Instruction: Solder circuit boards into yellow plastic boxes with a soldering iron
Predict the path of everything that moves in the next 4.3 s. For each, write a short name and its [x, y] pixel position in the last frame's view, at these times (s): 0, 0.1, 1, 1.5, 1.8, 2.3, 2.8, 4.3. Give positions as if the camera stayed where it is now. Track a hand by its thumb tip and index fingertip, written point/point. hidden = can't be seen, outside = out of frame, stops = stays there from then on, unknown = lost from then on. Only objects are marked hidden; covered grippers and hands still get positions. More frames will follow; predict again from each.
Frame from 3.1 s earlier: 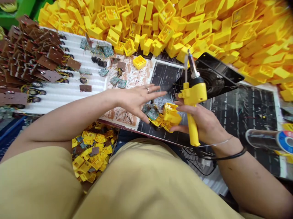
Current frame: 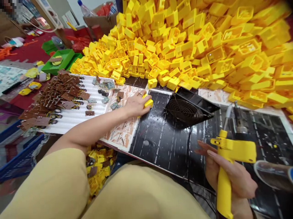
yellow soldering iron: hidden hidden [198, 152] [205, 154] [200, 152] [180, 143] [186, 143] [163, 117]
yellow plastic box: [148, 102] [152, 117] [170, 151] [180, 151] [178, 154] [177, 155] [176, 156] [180, 158]
yellow plastic box: hidden hidden [145, 148] [145, 148] [146, 148] [145, 141] [152, 144] [152, 144]
yellow plastic box: hidden hidden [150, 129] [156, 133] [164, 149] [165, 151] stops
yellow plastic box: hidden hidden [144, 125] [134, 124] [134, 124] [134, 124] hidden [140, 143]
yellow plastic box: hidden hidden hidden hidden hidden [142, 124] [141, 123] [160, 130]
left hand: [151, 106]/[150, 98] [155, 124]/[156, 114] [149, 131]/[151, 124] [156, 134]/[159, 133] [157, 152]/[160, 136] [137, 145]/[150, 144] [145, 131]/[144, 118] [137, 145]/[141, 133]

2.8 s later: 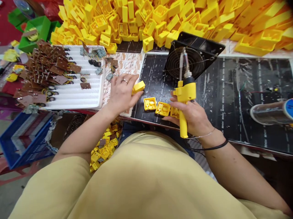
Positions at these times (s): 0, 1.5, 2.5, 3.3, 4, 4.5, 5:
yellow soldering iron: [185, 93] [161, 76] [187, 81] [210, 91] [202, 93] [198, 94] [175, 82]
yellow plastic box: [139, 87] [158, 91] [167, 94] stops
yellow plastic box: hidden hidden [144, 86] [153, 92] stops
yellow plastic box: [148, 44] [148, 44] [148, 44] [141, 49] [140, 86] [146, 96] [146, 96]
green circuit board with wires: [110, 76] [110, 76] [110, 76] [110, 76] [110, 76] [110, 76] [122, 77]
brown circuit board: [114, 63] [114, 63] [114, 63] [114, 63] [114, 63] [114, 64] [119, 84]
left hand: [144, 94]/[142, 82] [137, 109]/[140, 98] [137, 87]/[139, 92] [137, 59]/[139, 61] [144, 88]/[140, 78] [109, 70]/[116, 68] [121, 75]/[123, 74]
right hand: [165, 116]/[167, 105] [158, 93]/[155, 89] [174, 97]/[171, 91] [190, 105]/[187, 98] [181, 109]/[179, 98] [181, 108]/[179, 92] [166, 101]/[156, 88]

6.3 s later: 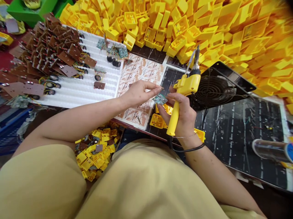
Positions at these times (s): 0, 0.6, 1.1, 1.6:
yellow soldering iron: [188, 85] [171, 90] [243, 119] [197, 124]
left hand: [161, 91]/[162, 93] [152, 105]/[154, 105] [159, 104]/[158, 105] [159, 104]/[159, 105]
right hand: [158, 107]/[166, 97] [163, 112]/[162, 101] [217, 135]/[224, 121] [194, 133]/[206, 131]

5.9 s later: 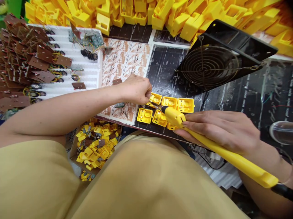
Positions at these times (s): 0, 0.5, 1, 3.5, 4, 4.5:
yellow soldering iron: [175, 117] [187, 115] [201, 113] [167, 130] [174, 120] [182, 107]
left hand: [144, 100]/[145, 101] [144, 100]/[145, 101] [147, 95]/[148, 95] [137, 107]/[138, 109] [140, 105]/[140, 104] [132, 112]/[132, 109]

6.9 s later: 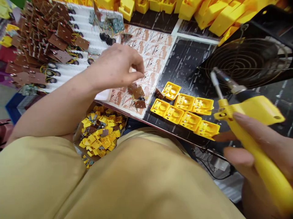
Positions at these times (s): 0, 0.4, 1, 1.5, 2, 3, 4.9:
yellow soldering iron: [247, 114] [202, 82] [256, 106] [261, 122] [267, 141] [237, 134] hidden
left hand: [139, 76]/[138, 78] [141, 91]/[138, 87] [159, 95]/[168, 94] [174, 82]/[171, 84] [173, 100]/[169, 105] [178, 101]/[170, 102] [177, 95]/[175, 98]
right hand: [219, 140]/[231, 117] [186, 107]/[188, 99] [213, 118]/[216, 117] [221, 130]/[221, 130] [257, 157]/outside [237, 150]/[252, 151] unknown

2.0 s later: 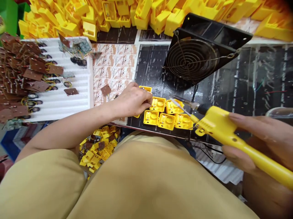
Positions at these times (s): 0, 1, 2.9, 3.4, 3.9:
yellow soldering iron: [217, 124] [199, 122] hidden hidden [198, 105]
left hand: [148, 102]/[147, 107] [153, 102]/[147, 105] [151, 97]/[151, 100] [138, 91]/[141, 89] [105, 100]/[109, 101]
right hand: [216, 140]/[229, 113] [202, 137]/[211, 135] unknown

